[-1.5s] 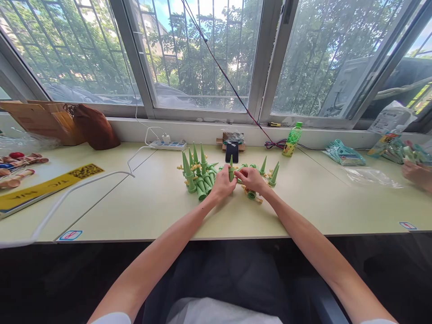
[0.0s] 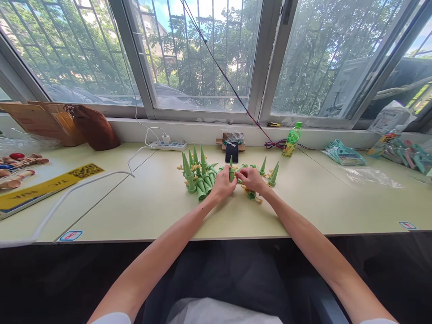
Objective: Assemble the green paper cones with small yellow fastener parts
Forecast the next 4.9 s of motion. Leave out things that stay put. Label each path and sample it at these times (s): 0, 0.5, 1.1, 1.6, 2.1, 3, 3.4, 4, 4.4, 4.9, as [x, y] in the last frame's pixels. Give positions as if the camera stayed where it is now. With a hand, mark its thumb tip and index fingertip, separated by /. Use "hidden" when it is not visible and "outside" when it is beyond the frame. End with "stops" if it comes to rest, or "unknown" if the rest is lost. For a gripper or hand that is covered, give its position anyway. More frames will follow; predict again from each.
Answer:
right hand: [235, 173]/[239, 180] [235, 171]/[243, 182] [234, 173]/[243, 183] [234, 172]/[243, 182] [233, 174]/[242, 182] [233, 175]/[242, 183] [237, 174]/[236, 178] [238, 171]/[241, 180] [238, 167]/[243, 179] [239, 165]/[245, 180]

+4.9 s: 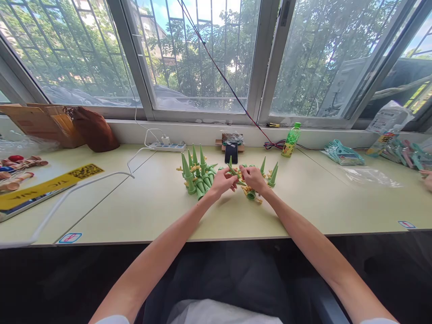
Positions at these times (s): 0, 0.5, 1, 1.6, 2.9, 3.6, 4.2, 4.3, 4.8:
right hand: [238, 165]/[245, 180] [239, 164]/[245, 178] [234, 171]/[239, 176] [253, 159]/[252, 164] [261, 163]/[259, 165] [243, 170]/[247, 157] [245, 170]/[257, 154] [245, 170]/[257, 155] [246, 172]/[257, 159]

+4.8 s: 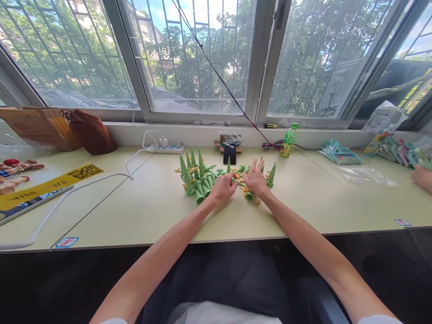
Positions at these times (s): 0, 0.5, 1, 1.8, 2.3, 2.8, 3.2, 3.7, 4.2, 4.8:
green paper cone: hidden hidden hidden [239, 169] [238, 169] [235, 169] [233, 170] stops
left hand: [237, 182]/[238, 182] [238, 182]/[238, 182] [238, 183]/[239, 182] [238, 183]/[239, 183] [237, 183]/[238, 182] [234, 178]/[231, 173] [234, 178]/[232, 176] stops
right hand: [245, 173]/[255, 160] [244, 173]/[256, 159] [245, 174]/[256, 160] [243, 169]/[245, 157] [244, 166]/[240, 159] [246, 165]/[239, 161] [244, 167]/[241, 157] [237, 178]/[234, 176] [235, 178]/[235, 176] [237, 175]/[235, 173]

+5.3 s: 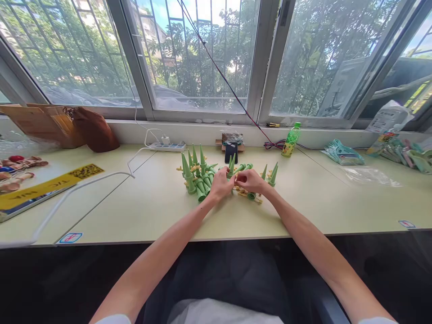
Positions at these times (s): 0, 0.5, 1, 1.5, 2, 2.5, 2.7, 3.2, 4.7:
right hand: [237, 182]/[241, 185] [240, 195]/[246, 191] [241, 193]/[243, 194] [238, 194]/[242, 193] [235, 199]/[234, 197] [235, 198]/[234, 196] [234, 196]/[234, 195] [233, 192]/[236, 191] [232, 185]/[237, 186]

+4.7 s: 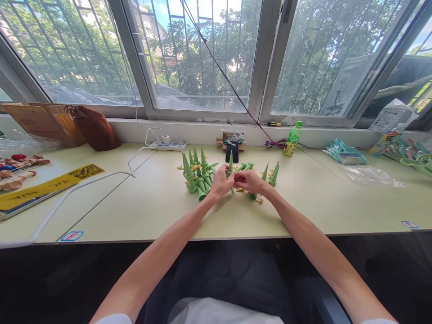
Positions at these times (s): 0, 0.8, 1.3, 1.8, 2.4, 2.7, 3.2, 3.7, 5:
right hand: [233, 184]/[238, 185] [237, 173]/[236, 174] [238, 172]/[237, 171] [237, 171]/[239, 170] [237, 171]/[240, 170] [236, 171]/[239, 170] [236, 172]/[239, 171] [235, 172]/[239, 172] [238, 169]/[239, 168]

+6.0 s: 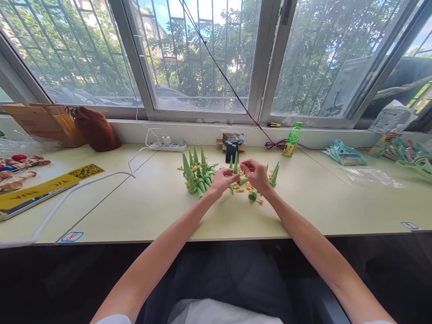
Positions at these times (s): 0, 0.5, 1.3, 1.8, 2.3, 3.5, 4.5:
right hand: [241, 165]/[241, 166] [238, 168]/[239, 170] [240, 166]/[241, 169] [238, 167]/[241, 170] [238, 167]/[241, 173] [236, 169]/[241, 177] [236, 169]/[241, 178]

